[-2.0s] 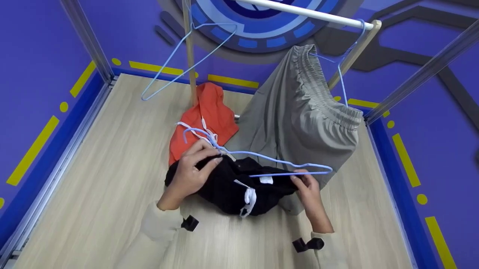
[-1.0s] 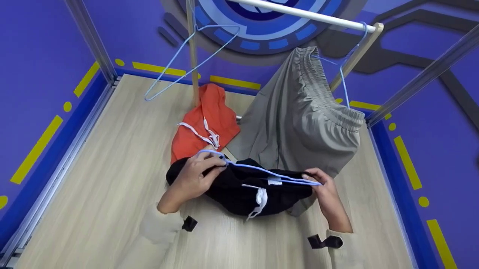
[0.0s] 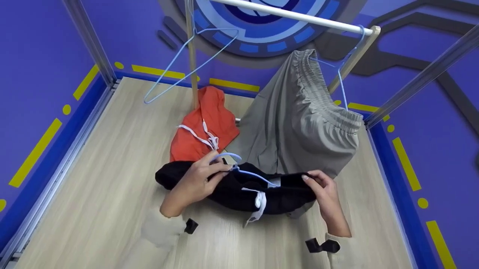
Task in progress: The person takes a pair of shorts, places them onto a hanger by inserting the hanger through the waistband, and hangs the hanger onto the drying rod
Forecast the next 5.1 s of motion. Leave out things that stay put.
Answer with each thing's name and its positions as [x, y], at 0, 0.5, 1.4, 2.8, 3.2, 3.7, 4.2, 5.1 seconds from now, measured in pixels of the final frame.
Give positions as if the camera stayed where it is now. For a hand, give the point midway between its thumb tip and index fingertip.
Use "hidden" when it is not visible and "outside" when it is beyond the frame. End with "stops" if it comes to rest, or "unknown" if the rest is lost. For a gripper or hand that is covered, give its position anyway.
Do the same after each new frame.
light blue wire hanger: [237, 169] [242, 169] [237, 166] [258, 159] [263, 155] [265, 151] [263, 149] [269, 154]
left hand: [233, 174] [237, 174] [234, 171] [223, 169] [214, 167] [213, 167] [209, 163] [213, 164]
right hand: [306, 179] [292, 181] [278, 185] [298, 181] [303, 180] [306, 180] [309, 184] [310, 191]

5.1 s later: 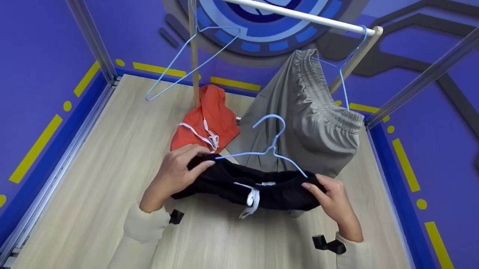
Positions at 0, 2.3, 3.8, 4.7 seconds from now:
black shorts with white drawstring: [249, 187] [252, 177] [289, 140] [288, 135]
light blue wire hanger: [270, 153] [298, 145] [339, 98] [324, 76]
orange-red shorts with white drawstring: [206, 123] [206, 123] [201, 137] [206, 141]
left hand: [214, 162] [195, 153] [202, 173] [212, 188]
right hand: [311, 190] [331, 190] [343, 168] [332, 140]

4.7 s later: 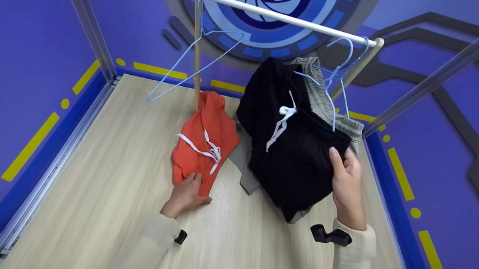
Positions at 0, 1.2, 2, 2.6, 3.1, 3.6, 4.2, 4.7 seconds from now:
black shorts with white drawstring: [290, 140] [284, 121] [281, 123] [275, 124] stops
light blue wire hanger: [328, 84] [314, 65] [303, 62] [299, 65] stops
left hand: [209, 192] [207, 195] [206, 201] [206, 201] [204, 195] [201, 182] [203, 174] [206, 166]
right hand: [332, 147] [320, 121] [311, 116] [303, 120] [307, 125] [336, 127] [310, 137] [282, 147]

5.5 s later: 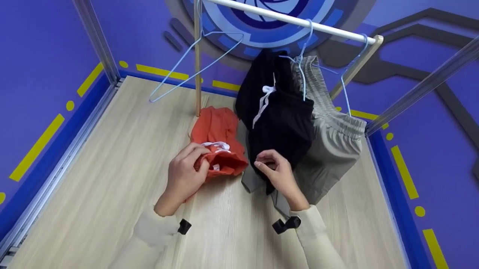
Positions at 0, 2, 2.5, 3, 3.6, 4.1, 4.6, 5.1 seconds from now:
orange-red shorts with white drawstring: [217, 146] [220, 169] [224, 176] [238, 176] [241, 181] [240, 182] [240, 185] [240, 186]
left hand: [212, 159] [202, 153] [192, 148] [200, 147] [212, 160] [215, 170] [209, 161] [187, 125]
right hand: [260, 162] [257, 172] [279, 176] [300, 167] [294, 164] [285, 163] [280, 162] [280, 164]

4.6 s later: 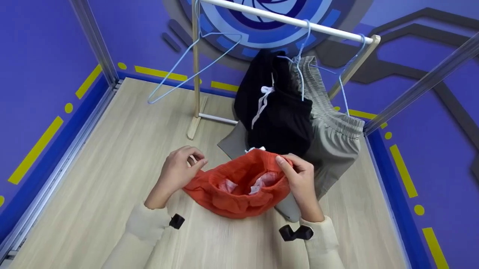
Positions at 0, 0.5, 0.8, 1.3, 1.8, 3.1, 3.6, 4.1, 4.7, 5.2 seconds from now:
light blue wire hanger: [201, 38] [201, 38] [201, 38] [201, 38] [204, 40] [205, 40] [204, 35] [207, 34] [216, 47] [221, 62]
left hand: [208, 162] [185, 126] [170, 107] [166, 98] [173, 102] [179, 108] [179, 107] [177, 109] [173, 121] [169, 133]

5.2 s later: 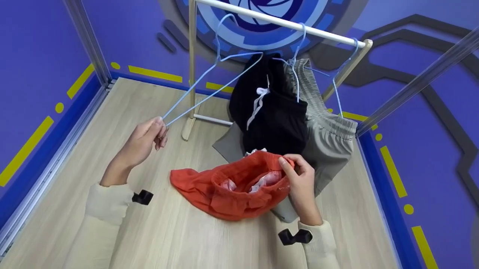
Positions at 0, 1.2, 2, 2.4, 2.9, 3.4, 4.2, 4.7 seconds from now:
light blue wire hanger: [219, 63] [202, 97] [195, 120] [203, 140] [208, 152] [210, 161] [216, 167] [216, 171]
left hand: [165, 133] [134, 162] [115, 183] [114, 188] [117, 191] [117, 193] [120, 195] [120, 200]

